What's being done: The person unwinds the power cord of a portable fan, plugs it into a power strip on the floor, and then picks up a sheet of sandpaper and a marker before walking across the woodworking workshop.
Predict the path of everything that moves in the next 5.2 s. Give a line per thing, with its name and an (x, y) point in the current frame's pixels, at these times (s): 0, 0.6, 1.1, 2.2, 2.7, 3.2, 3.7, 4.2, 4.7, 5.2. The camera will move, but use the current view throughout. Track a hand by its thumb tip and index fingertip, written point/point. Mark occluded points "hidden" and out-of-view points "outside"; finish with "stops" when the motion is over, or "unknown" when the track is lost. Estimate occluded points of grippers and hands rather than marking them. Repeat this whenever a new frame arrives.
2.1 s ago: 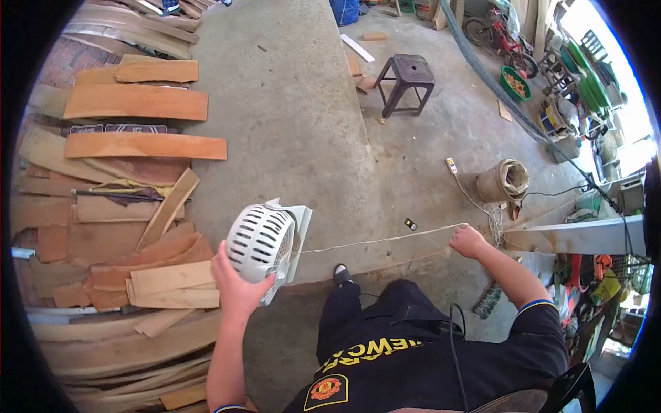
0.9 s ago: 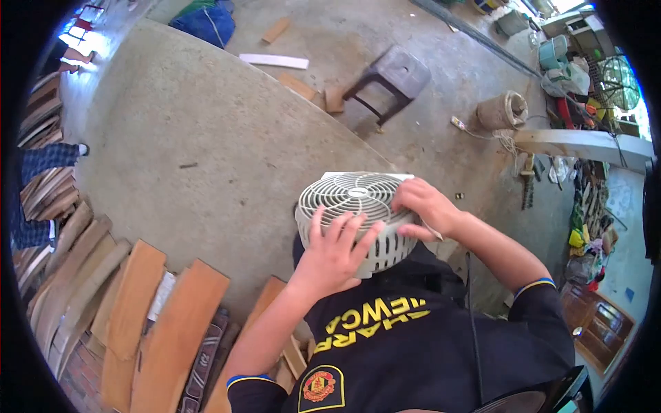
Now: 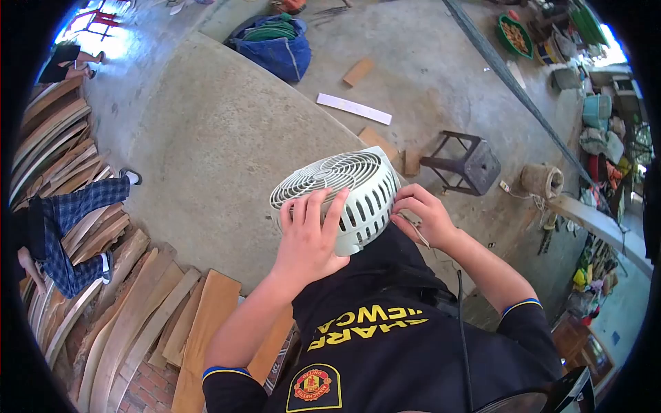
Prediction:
small white portable fan: (339, 198) (148, 70) (110, 14) hidden hidden hidden hidden hidden hidden hidden
white and black fan power cord: (418, 233) (194, 60) outside hidden hidden hidden hidden hidden hidden hidden
left hand: (342, 250)/(345, 192) (131, 108)/(138, 53) (90, 35)/(103, 4) unknown
right hand: (395, 219)/(400, 210) (197, 61)/(190, 44) outside unknown

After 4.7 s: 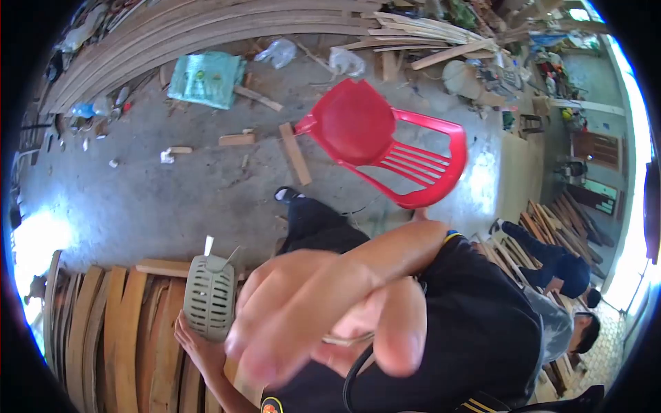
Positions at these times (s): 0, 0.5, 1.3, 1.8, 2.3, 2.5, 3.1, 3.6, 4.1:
small white portable fan: (211, 295) (86, 289) hidden hidden hidden hidden hidden hidden hidden
white and black fan power cord: (346, 340) (48, 292) hidden hidden hidden hidden hidden hidden hidden
left hand: (225, 333)/(178, 313) (104, 321)/(73, 303) unknown
right hand: (367, 374)/(389, 375) (53, 287)/(46, 295) unknown

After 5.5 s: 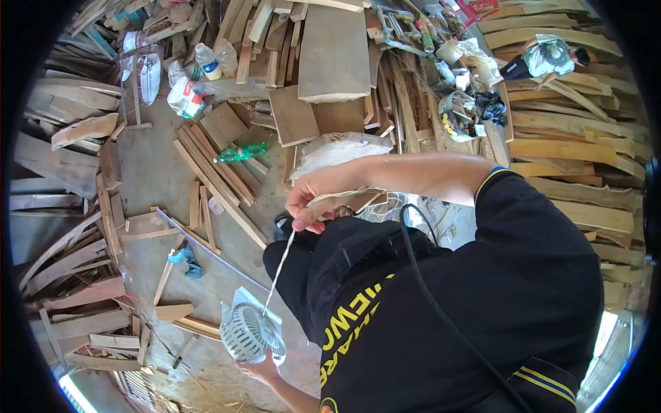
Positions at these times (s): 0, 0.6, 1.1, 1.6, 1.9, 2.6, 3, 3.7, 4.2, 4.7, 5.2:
small white portable fan: (251, 330) (200, 256) (211, 233) (232, 216) (231, 211) (230, 221) stops
white and black fan power cord: (289, 244) (269, 201) (289, 266) (291, 258) (291, 256) (331, 289) (426, 280) (519, 252) (512, 235) (509, 230) (534, 226)
left hand: (269, 351)/(235, 360) (203, 278)/(169, 261) (213, 244)/(189, 237) (236, 228)/(214, 215) (239, 222)/(215, 210) (316, 293)/(319, 289) (262, 247)/(256, 241) (519, 264)/(511, 271) (503, 203)/(494, 204) (438, 184)/(435, 191) (502, 194)/(497, 194)
right hand: (299, 231)/(319, 222) (306, 195)/(304, 199) (341, 299)/(363, 306) (337, 298)/(348, 302) (335, 293)/(340, 294) (337, 294)/(342, 291) (436, 285)/(437, 283) (524, 278)/(530, 265) (516, 256)/(515, 255) (535, 248)/(534, 254) (550, 235)/(547, 239)

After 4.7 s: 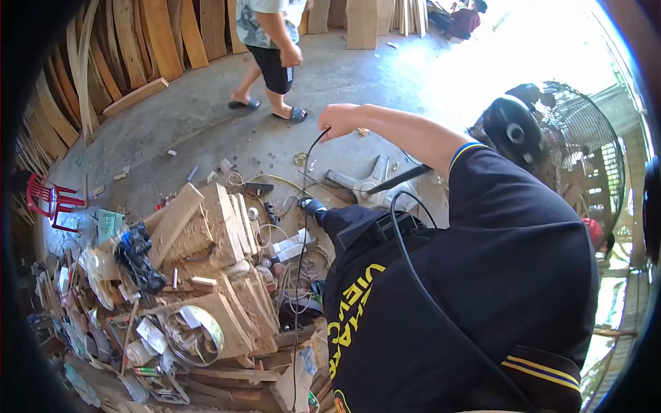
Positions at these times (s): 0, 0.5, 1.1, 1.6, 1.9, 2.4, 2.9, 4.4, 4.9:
white and black fan power cord: (303, 237) (271, 113) (192, 48) (147, 86) (130, 109) (214, 113) (233, 172) (264, 194) (263, 194)
left hand: (298, 382)/(307, 385) (254, 287)/(257, 288) (178, 66)/(181, 68) (127, 129)/(134, 131) (166, 117)/(168, 124) (252, 125)/(253, 127) (262, 162)/(263, 164) (269, 177)/(273, 185) (268, 176)/(272, 184)
right hand: (322, 142)/(334, 130) (284, 83)/(294, 81) (205, 39)/(201, 41) (177, 44)/(178, 46) (147, 62)/(152, 62) (192, 92)/(192, 93) (237, 161)/(235, 161) (269, 179)/(267, 180) (269, 179)/(267, 180)

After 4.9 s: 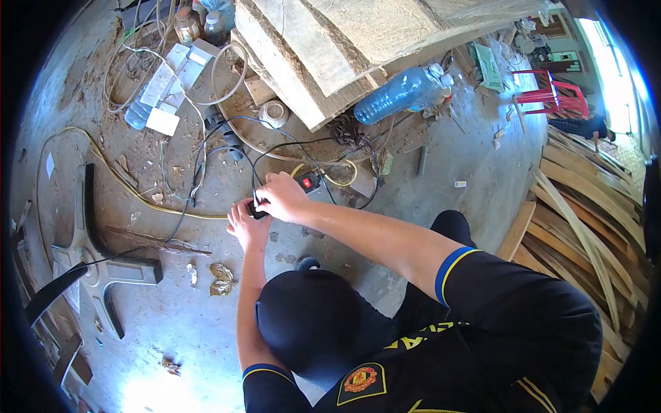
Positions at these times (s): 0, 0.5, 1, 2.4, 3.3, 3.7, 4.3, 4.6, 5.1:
white and black fan power cord: (258, 161) (253, 167) (241, 171) (241, 174) (246, 169) (248, 171) (275, 136) (133, 7) (133, 7)
black power strip with red switch: (302, 185) (302, 186) (298, 188) (301, 188) (301, 185) (301, 187) (310, 171) stops
left hand: (270, 215)/(250, 202) (268, 217)/(248, 203) (262, 218)/(243, 205) (260, 217)/(247, 204) (263, 218)/(247, 205) (259, 217)/(248, 204) (266, 228)/(242, 212) (295, 352)/(288, 346) outside
right hand: (260, 209)/(263, 202) (262, 212)/(263, 208) (256, 213)/(255, 208) (255, 215)/(253, 210) (258, 212)/(257, 208) (256, 214)/(256, 210) (282, 193)/(280, 186) (353, 245)/(339, 231) (556, 327)/(547, 286)

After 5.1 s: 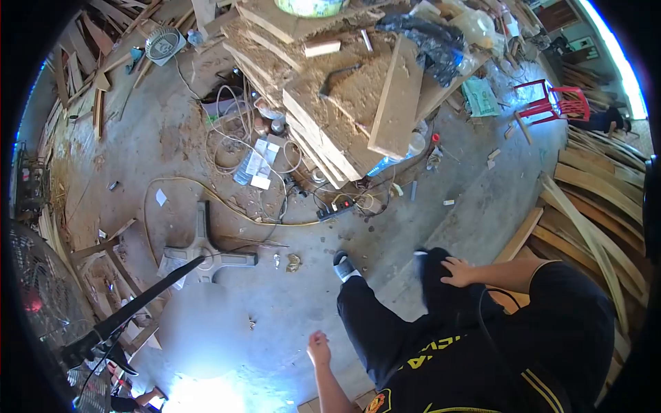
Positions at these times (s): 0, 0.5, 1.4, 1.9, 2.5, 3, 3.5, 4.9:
left hand: (322, 335)/(322, 332) (298, 345)/(294, 339) (114, 177)/(119, 176) (64, 142)/(68, 141) (65, 153)/(67, 153) (43, 164)/(46, 162) (53, 143)/(55, 145) (108, 176)/(112, 181)
right hand: (439, 281)/(440, 261) (423, 248)/(410, 237) unknown

